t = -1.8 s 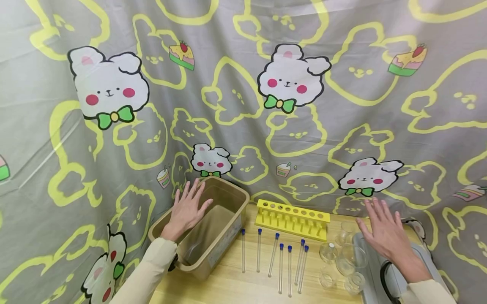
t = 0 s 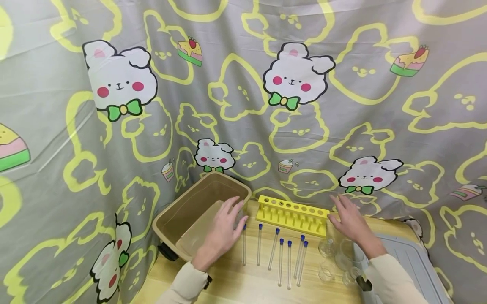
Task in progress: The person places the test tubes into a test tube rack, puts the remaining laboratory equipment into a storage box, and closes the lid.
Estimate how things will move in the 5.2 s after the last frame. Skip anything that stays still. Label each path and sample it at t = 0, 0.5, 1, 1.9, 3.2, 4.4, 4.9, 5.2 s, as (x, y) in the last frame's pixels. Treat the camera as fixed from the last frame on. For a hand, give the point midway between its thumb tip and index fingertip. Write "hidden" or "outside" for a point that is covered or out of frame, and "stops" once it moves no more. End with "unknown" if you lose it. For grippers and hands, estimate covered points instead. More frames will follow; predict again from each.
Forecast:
yellow test tube rack: (292, 215) (292, 215) (291, 215) (292, 214) (296, 209) (300, 245) (294, 272) (290, 288)
blue-capped test tube: (244, 245) (244, 245) (245, 240) (246, 242) (245, 240) (237, 246) (230, 245) (227, 241)
left hand: (246, 211) (252, 239) (248, 246) (244, 240) (245, 243) (237, 246) (231, 243) (228, 237)
right hand: (333, 207) (327, 210) (324, 214) (325, 216) (332, 207) (347, 242) (342, 271) (336, 283)

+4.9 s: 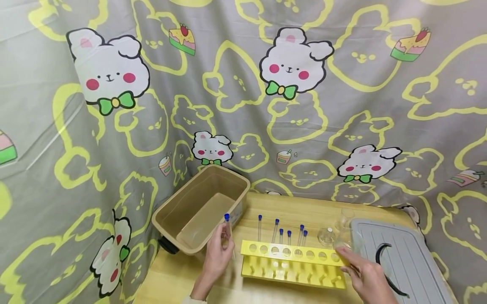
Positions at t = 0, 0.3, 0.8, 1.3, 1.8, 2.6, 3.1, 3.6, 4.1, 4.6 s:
yellow test tube rack: (294, 263) (290, 278) (287, 287) (287, 280) (282, 270) (280, 260) (279, 255) stops
blue-capped test tube: (230, 238) (226, 234) (227, 233) (233, 234) (239, 233) (240, 233) (240, 231) (241, 231) (244, 239) (245, 241)
left hand: (231, 235) (228, 230) (230, 228) (237, 231) (244, 229) (243, 229) (243, 227) (244, 227) (246, 233) (247, 235)
right hand: (341, 261) (335, 272) (329, 282) (329, 280) (323, 269) (320, 259) (319, 253) stops

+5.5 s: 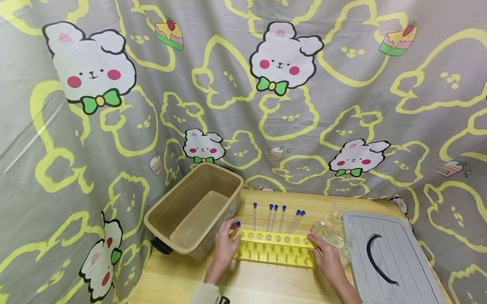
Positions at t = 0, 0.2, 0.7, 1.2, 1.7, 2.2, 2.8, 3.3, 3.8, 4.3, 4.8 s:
blue-capped test tube: (255, 221) (255, 221) hidden hidden hidden (255, 221) (257, 219) (263, 204) (268, 187) (265, 196) (257, 211)
left hand: (239, 230) (239, 224) (267, 205) (275, 197) (265, 207) (258, 215) (259, 215) (266, 200) (271, 182) (269, 189) (262, 204)

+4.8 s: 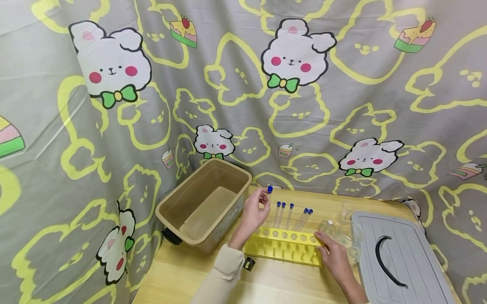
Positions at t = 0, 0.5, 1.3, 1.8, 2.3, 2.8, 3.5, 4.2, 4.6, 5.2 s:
blue-capped test tube: (265, 205) (258, 217) (257, 224) (257, 228) (256, 231) (257, 232) (257, 235) stops
left hand: (270, 200) (263, 210) (261, 217) (261, 218) (261, 218) (261, 220) (263, 223) (262, 223) (263, 224) (282, 220)

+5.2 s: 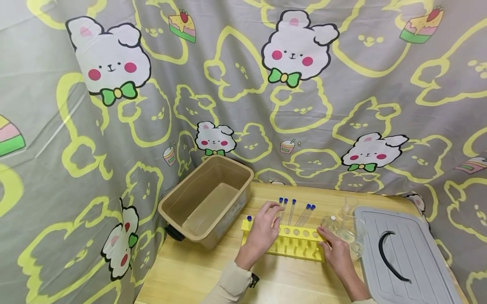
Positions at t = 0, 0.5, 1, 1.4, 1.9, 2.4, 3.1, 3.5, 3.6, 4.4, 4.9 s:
blue-capped test tube: (278, 216) hidden hidden hidden hidden (276, 215) (280, 203) (285, 195) (286, 194) (284, 201) (277, 210)
left hand: (284, 216) (298, 205) (294, 207) (290, 206) (284, 205) (279, 208) (285, 196) (291, 185) (291, 184) (293, 191) (285, 202)

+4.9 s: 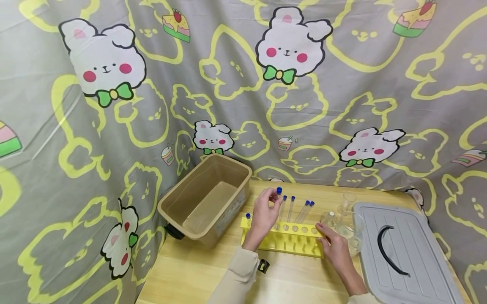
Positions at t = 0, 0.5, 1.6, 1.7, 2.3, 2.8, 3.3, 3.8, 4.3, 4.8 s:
blue-capped test tube: (275, 207) (267, 212) (264, 215) (264, 217) (267, 220) (266, 222) (266, 226) (266, 228) stops
left hand: (283, 199) (274, 204) (269, 206) (270, 207) (272, 211) (271, 214) (269, 217) (270, 217) (273, 215) (257, 214)

